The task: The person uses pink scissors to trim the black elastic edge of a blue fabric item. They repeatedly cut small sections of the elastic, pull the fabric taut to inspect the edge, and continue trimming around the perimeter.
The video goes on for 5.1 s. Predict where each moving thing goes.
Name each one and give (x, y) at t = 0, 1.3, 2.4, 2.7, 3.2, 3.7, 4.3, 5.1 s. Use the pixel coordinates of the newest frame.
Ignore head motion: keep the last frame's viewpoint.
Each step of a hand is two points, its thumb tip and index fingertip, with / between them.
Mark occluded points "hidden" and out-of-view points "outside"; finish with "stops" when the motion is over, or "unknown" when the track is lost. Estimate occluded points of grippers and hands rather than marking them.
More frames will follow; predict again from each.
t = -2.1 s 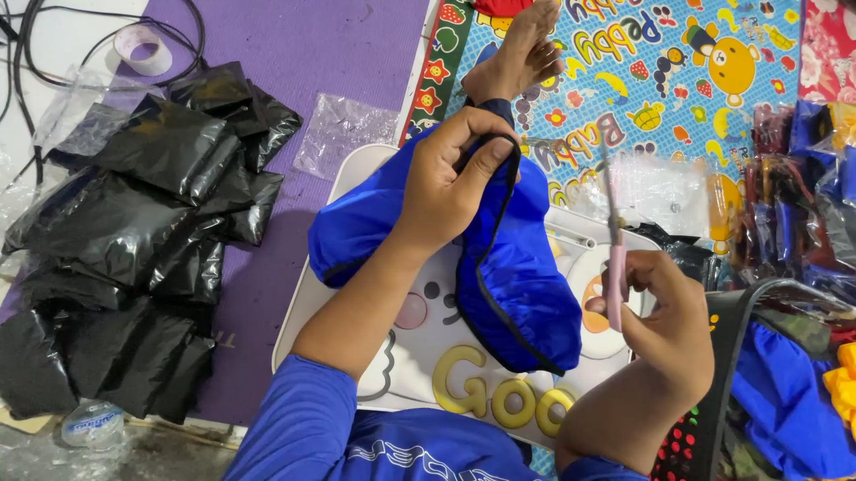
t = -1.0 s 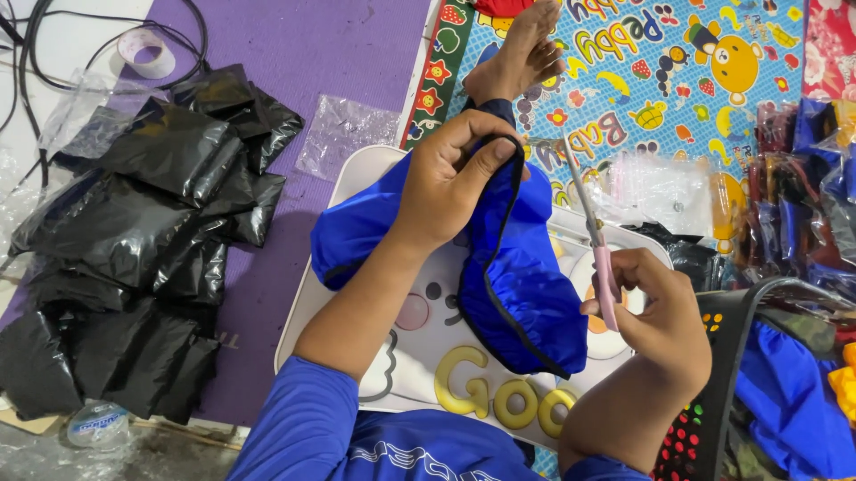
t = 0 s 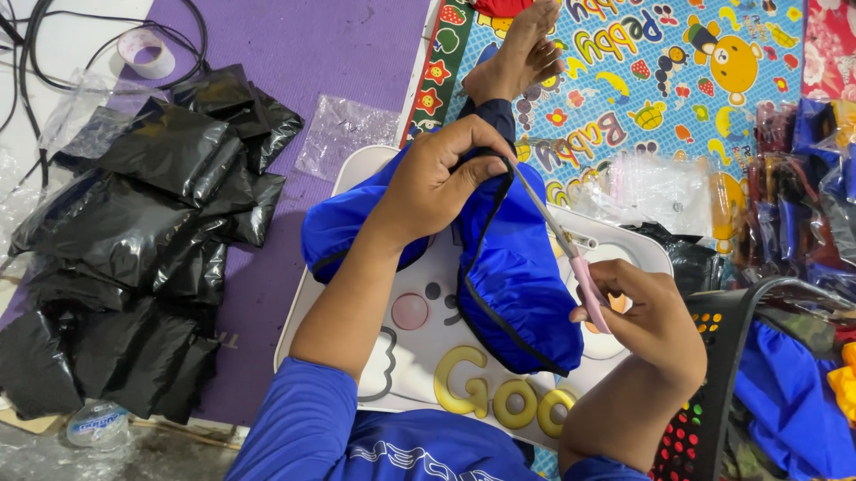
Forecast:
pink-handled scissors: (571, 250) (571, 253) (650, 196) (668, 198) (657, 197) (660, 188) (627, 194) (575, 222)
blue fabric cover with black elastic edge: (479, 244) (485, 251) (526, 249) (531, 249) (536, 257) (535, 260) (516, 249) (483, 246)
left hand: (507, 166)/(508, 165) (504, 174)/(510, 168) (562, 206)/(586, 217) (569, 243)/(581, 215) (564, 247)/(577, 208) (568, 243)/(584, 194) (541, 195)/(541, 174) (497, 150)/(482, 129)
right hand: (581, 312)/(579, 285) (584, 312)/(581, 288) (593, 244)/(616, 232) (612, 252)/(641, 235) (601, 246)/(637, 233) (598, 238)/(634, 219) (582, 262)/(606, 234) (557, 288)/(581, 263)

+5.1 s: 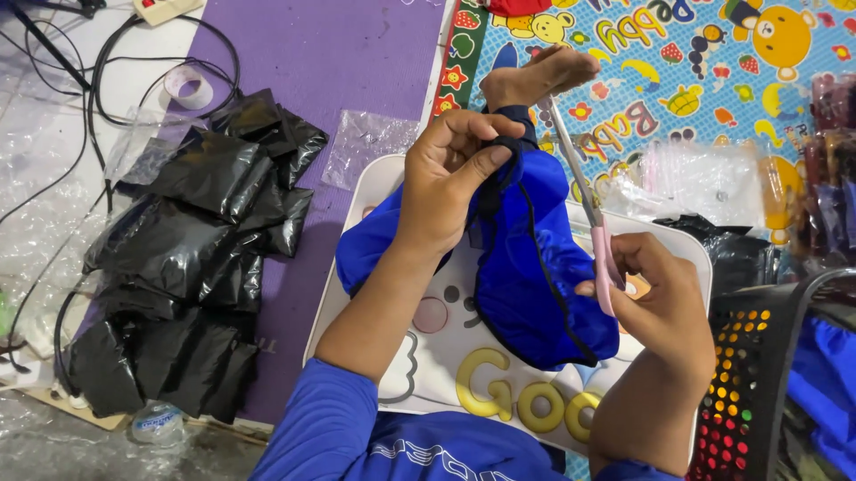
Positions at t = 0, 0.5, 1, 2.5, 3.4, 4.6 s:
pink-handled scissors: (597, 220) (585, 228) (574, 226) (583, 233) (589, 220) (586, 220)
blue fabric cover with black elastic edge: (498, 251) (496, 248) (494, 249) (485, 247) stops
right hand: (581, 288)/(605, 261) (579, 301)/(597, 269) (568, 300)/(591, 266) (576, 304)/(598, 274) (614, 284)/(616, 248) (598, 295)/(608, 252)

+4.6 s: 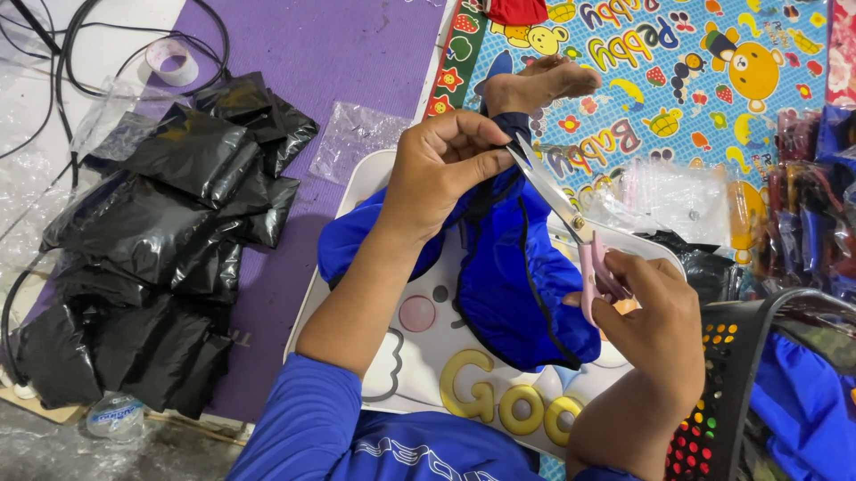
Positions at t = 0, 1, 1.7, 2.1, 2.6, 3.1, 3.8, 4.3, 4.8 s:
pink-handled scissors: (582, 230) (591, 231) (581, 232) (647, 224) (724, 239) (646, 354) (625, 376) stops
blue fabric cover with black elastic edge: (481, 247) (481, 246) (480, 247) (479, 246) (516, 243) (542, 241) (569, 245) (497, 248) (495, 253)
left hand: (506, 162)/(502, 145) (506, 161)/(501, 142) (505, 162)/(501, 142) (496, 157)/(510, 129) (522, 153)/(538, 150) (531, 255)/(571, 196) (582, 257)/(585, 280) (513, 290)/(504, 270) (514, 244)/(509, 272)
right hand: (589, 303)/(602, 262) (600, 293)/(613, 260) (576, 303)/(600, 265) (621, 274)/(644, 255) (674, 287)/(705, 270) (643, 397)/(662, 388) (604, 320)/(636, 306) (564, 294)/(581, 286) (563, 289)/(580, 290)

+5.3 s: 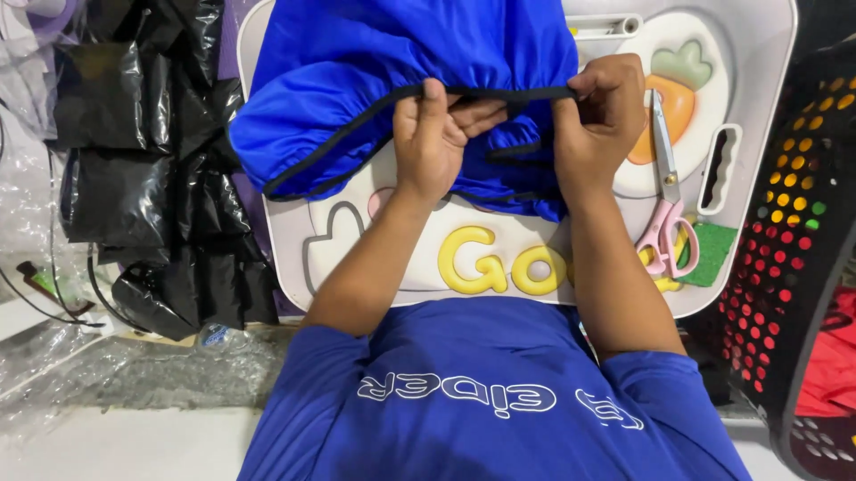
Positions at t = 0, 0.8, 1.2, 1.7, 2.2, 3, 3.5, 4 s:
blue fabric cover with black elastic edge: (417, 83) (407, 91) (404, 96) (411, 88) (409, 79) (431, 89) stops
left hand: (430, 91)/(457, 78) (482, 111)/(479, 88) (475, 110)/(480, 94) (444, 103)/(469, 90) (423, 93)/(467, 102) (395, 116)/(430, 130) (395, 114)/(459, 126) (411, 107)/(492, 130)
right hand: (562, 90)/(576, 85) (535, 110)/(539, 112) (537, 109)/(534, 112) (552, 106)/(565, 101) (536, 114)/(552, 107) (594, 107)/(593, 101) (612, 102)/(615, 100) (551, 137)/(543, 152)

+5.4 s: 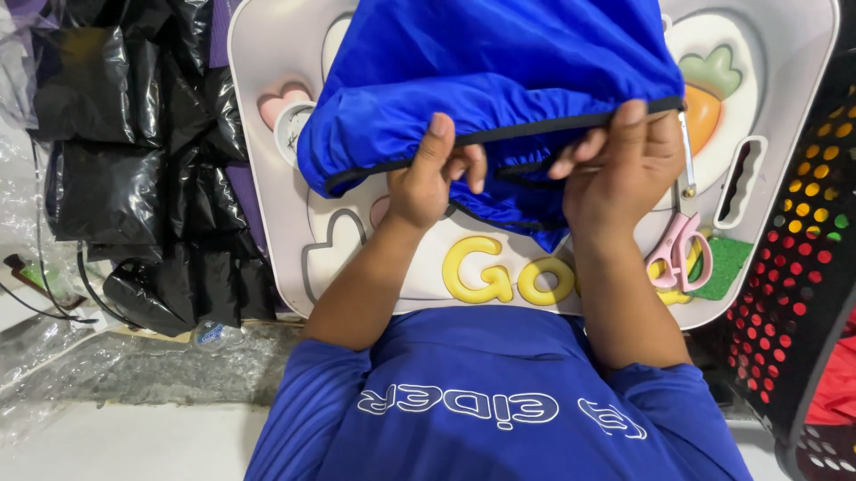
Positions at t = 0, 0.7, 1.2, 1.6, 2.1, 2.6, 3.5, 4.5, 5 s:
blue fabric cover with black elastic edge: (495, 96) (485, 81) (521, 68) (529, 69) (540, 72) (542, 55) (535, 79) (530, 79) (534, 96)
left hand: (437, 117)/(483, 161) (538, 213)/(529, 201) (494, 68)/(491, 62) (460, 82)/(449, 86) (471, 111)/(485, 85) (550, 120)/(540, 134) (424, 121)/(425, 148) (465, 154)/(459, 164) (403, 138)/(408, 161)
right hand: (648, 103)/(631, 122) (548, 117)/(553, 102) (593, 84)/(586, 94) (626, 81)/(619, 90) (629, 85)/(620, 95) (542, 139)/(577, 104) (629, 93)/(632, 74) (524, 149)/(529, 144) (585, 118)/(575, 126)

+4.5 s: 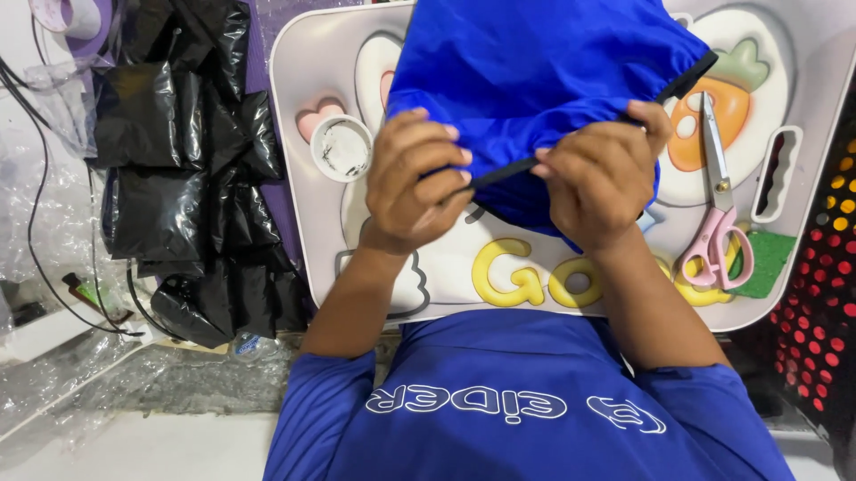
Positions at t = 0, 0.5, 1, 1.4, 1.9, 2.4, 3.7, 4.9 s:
blue fabric cover with black elastic edge: (535, 96) (543, 111) (540, 111) (538, 98) (534, 100) (527, 114) (525, 120) (527, 112)
left hand: (475, 168)/(470, 176) (420, 155)/(426, 176) (420, 147)/(423, 162) (445, 166)/(424, 155) (447, 162)/(418, 191) (381, 156)/(375, 187) (420, 163)/(439, 155) (443, 171)/(456, 148)
right hand: (532, 160)/(539, 156) (593, 130)/(585, 137) (598, 125)/(591, 136) (547, 175)/(577, 163) (534, 139)/(538, 148) (602, 158)/(610, 172) (614, 157)/(577, 145) (531, 165)/(575, 150)

